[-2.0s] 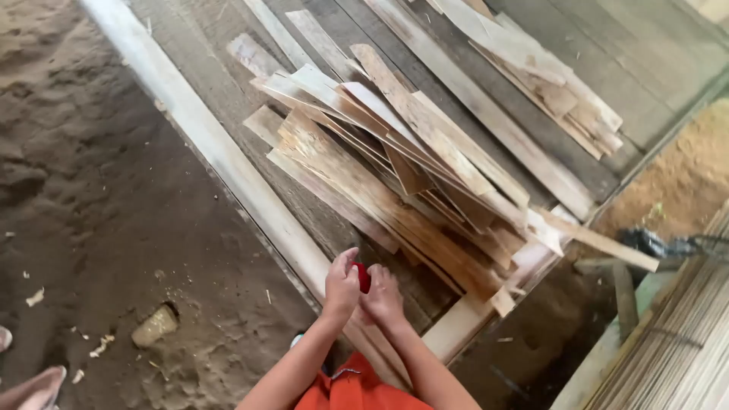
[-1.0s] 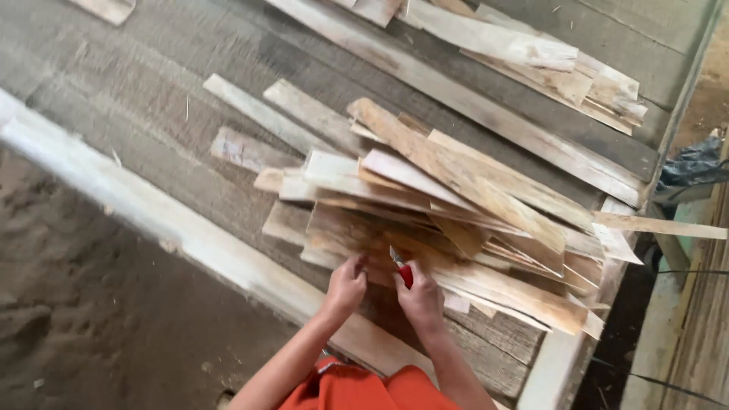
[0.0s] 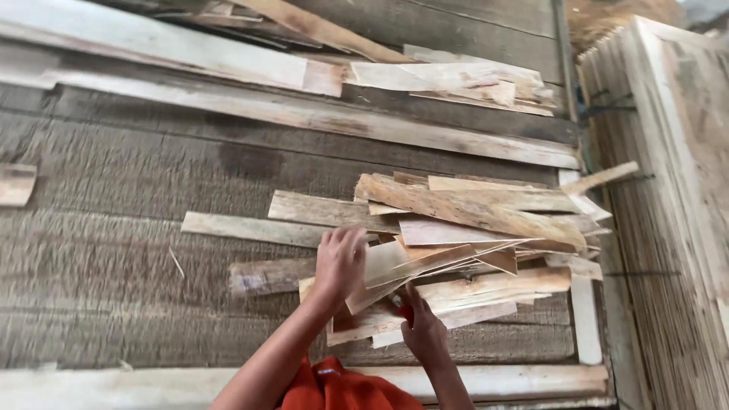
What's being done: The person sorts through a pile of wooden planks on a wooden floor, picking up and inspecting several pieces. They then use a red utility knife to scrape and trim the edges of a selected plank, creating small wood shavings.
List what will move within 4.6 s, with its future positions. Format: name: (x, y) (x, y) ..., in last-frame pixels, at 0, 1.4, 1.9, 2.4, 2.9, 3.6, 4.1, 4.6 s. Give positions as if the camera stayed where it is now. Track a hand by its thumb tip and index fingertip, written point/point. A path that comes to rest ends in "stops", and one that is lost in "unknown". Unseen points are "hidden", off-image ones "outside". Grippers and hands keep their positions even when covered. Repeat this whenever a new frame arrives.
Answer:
red utility knife: (399, 303) (484, 283) (514, 243) (506, 284) (514, 292) (487, 270) (447, 182) (434, 133)
pale pinkish-white plank: (399, 262) (493, 232) (420, 226) (418, 203) (423, 197) (438, 209) (348, 128) (350, 97)
short wide planks with dark stain: hidden hidden (524, 212) (514, 235) (504, 235) (491, 226) (444, 145) (438, 75)
left hand: (359, 245)/(364, 230) (435, 266)/(437, 231) (399, 261)/(393, 261) (394, 254)/(378, 250) (403, 246)/(380, 224) (410, 256)/(405, 248) (372, 172)/(364, 174) (371, 129)/(366, 127)
right hand: (409, 323)/(410, 283) (473, 263)/(480, 265) (494, 230)/(505, 242) (501, 267)/(511, 264) (508, 272)/(518, 273) (469, 247)/(482, 254) (433, 162)/(434, 171) (422, 118)/(420, 123)

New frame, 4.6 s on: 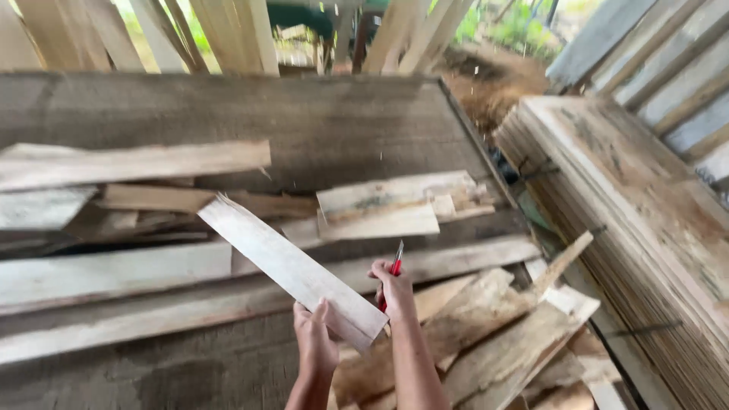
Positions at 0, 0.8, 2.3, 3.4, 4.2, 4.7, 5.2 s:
red utility knife: (392, 276) (524, 389) outside outside outside outside outside
pale pinkish-white plank: (292, 271) (350, 368) (333, 367) (341, 390) outside outside outside
rough-grained tan plank: (507, 351) (507, 351) outside outside outside outside outside
left hand: (323, 301)/(317, 295) outside outside outside outside outside outside
right hand: (375, 263)/(375, 269) (496, 388)/(501, 381) (447, 401)/(430, 370) outside outside outside outside

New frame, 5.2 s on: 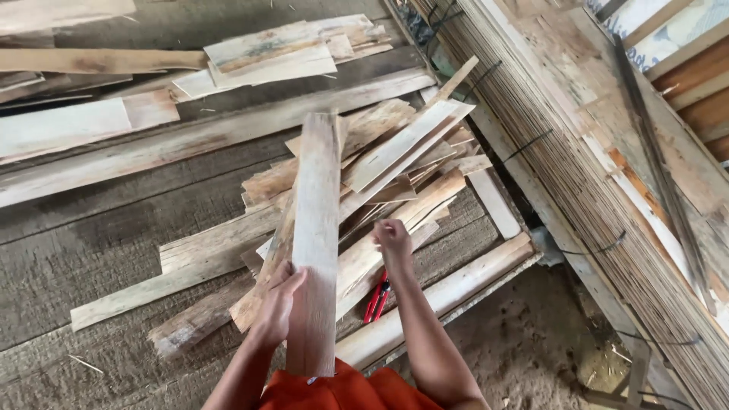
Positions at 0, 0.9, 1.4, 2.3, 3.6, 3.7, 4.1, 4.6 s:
pale pinkish-white plank: (316, 239) (318, 207) (349, 199) (369, 210) (309, 212) (287, 209) (264, 220) (269, 212)
long white plank with dark knot: (370, 190) (398, 215) (394, 185) (422, 200) (336, 147) (310, 144) (284, 174) (288, 157)
left hand: (304, 270)/(293, 282) (305, 242)/(312, 242) (344, 265)/(329, 242) (353, 249)/(352, 255) (321, 246)/(318, 236) (301, 241)/(297, 225) (289, 234)/(259, 223) (282, 237)/(275, 239)
right hand: (376, 224)/(377, 226) (410, 231)/(407, 231) (385, 230)/(383, 237) (411, 239)/(418, 233) (380, 216)/(375, 211) (385, 220)/(383, 213) (352, 196)/(345, 181) (342, 207)/(334, 181)

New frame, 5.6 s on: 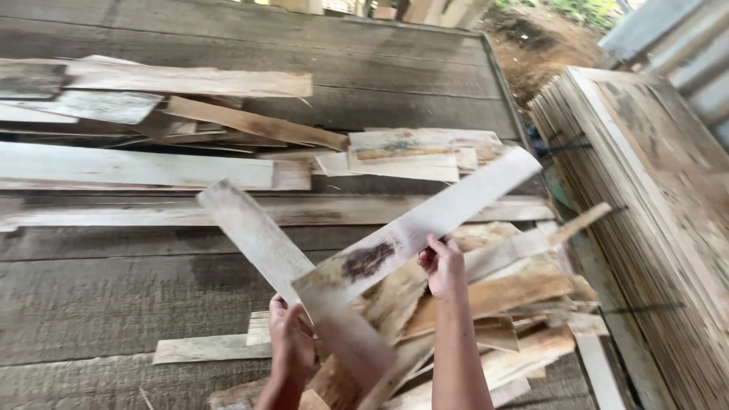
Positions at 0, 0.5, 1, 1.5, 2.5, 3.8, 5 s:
pale pinkish-white plank: (285, 273) (185, 300) (99, 326) (105, 265) (134, 297) (375, 357) outside
long white plank with dark knot: (424, 225) (358, 224) (270, 239) (233, 172) (200, 152) stops
smooth orange plank: (490, 298) (490, 298) (490, 298) (490, 298) (490, 298) (478, 285) (382, 299)
left hand: (307, 312)/(295, 290) (232, 307)/(219, 323) (143, 331)/(133, 348) (146, 272)/(147, 276) (165, 328)/(165, 318) (363, 359)/(373, 352) (368, 329)/(372, 311)
right hand: (430, 236)/(436, 241) (308, 247)/(318, 253) (191, 268)/(202, 270) (142, 181)/(149, 182) (155, 276)/(153, 275) (446, 301)/(447, 311) (393, 359)/(372, 352)

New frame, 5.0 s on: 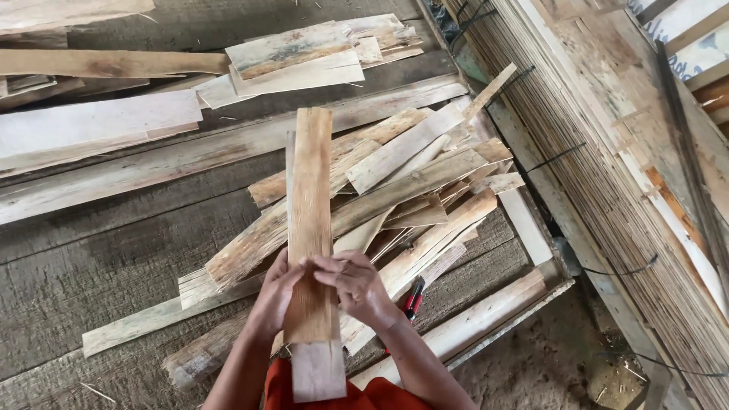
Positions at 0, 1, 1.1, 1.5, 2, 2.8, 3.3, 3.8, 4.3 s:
pale pinkish-white plank: (312, 359) (264, 372) (273, 379) (280, 196) hidden hidden hidden hidden hidden
smooth orange plank: (311, 225) (213, 222) (247, 237) (294, 227) (383, 166) (339, 190) (319, 186) (294, 189) (371, 207)
long olive-grey plank: (399, 190) (401, 207) (415, 206) (449, 188) (351, 202) (312, 208) (291, 192) (265, 203) (342, 230)
speckled tan plank: hidden hidden hidden hidden hidden hidden hidden (392, 264) (372, 305)
left hand: (308, 259)/(310, 241) (232, 273)/(226, 273) (255, 279)/(257, 257) (291, 273)/(281, 283) (340, 281)/(340, 259) (312, 285)/(309, 254) (303, 280)/(300, 251) (289, 281)/(285, 254) (333, 290)/(337, 271)
right hand: (339, 277)/(315, 278) (407, 214)/(398, 210) (426, 220)/(412, 212) (447, 212)/(458, 202) (356, 208)/(359, 200) (427, 219)/(433, 218) (379, 236)/(401, 232) (415, 254)/(420, 251) (386, 319)/(395, 311)

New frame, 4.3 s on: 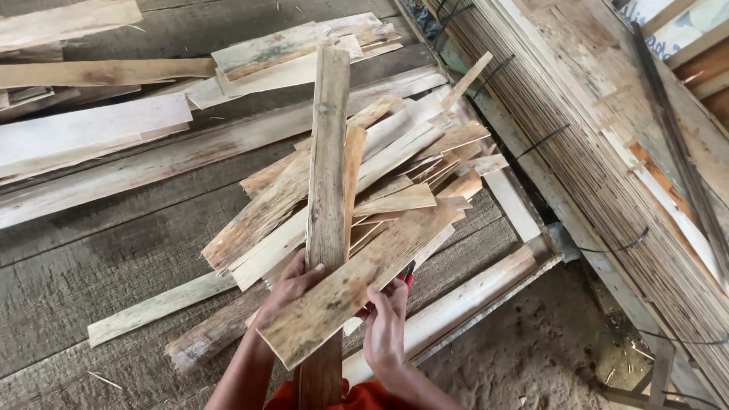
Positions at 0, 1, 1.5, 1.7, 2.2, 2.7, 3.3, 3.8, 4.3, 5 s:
smooth orange plank: (352, 188) (294, 179) (277, 165) (278, 161) (278, 163) (257, 154) (263, 151) (330, 177) (330, 176) (243, 171)
long olive-grey plank: (326, 211) (254, 90) (230, 83) (231, 76) (229, 77) (204, 67) (212, 67) (307, 101) (308, 100) (268, 85)
speckled tan plank: (359, 281) (280, 246) (267, 241) (268, 238) (269, 239) (251, 237) (257, 234) (305, 252) (305, 244) (250, 185)
reddish-brown plank: hidden hidden hidden hidden (367, 231) (367, 221) (384, 209) (353, 261) (351, 257) (288, 245)
left hand: (322, 270)/(325, 253) (287, 268)/(278, 245) (272, 260)/(269, 242) (273, 263)/(261, 238) (275, 263)/(273, 250) (257, 267)/(248, 244) (262, 259)/(248, 235) (302, 285)/(306, 265) (298, 275)/(305, 250) (242, 253)/(290, 244)
right hand: (373, 293)/(382, 285) (378, 247)/(373, 238) (369, 246)/(358, 239) (361, 248)/(352, 234) (360, 250)/(349, 255) (355, 247)/(349, 237) (378, 229)/(369, 227) (281, 324)/(256, 320) (243, 391)/(230, 387) (269, 374)/(266, 376)

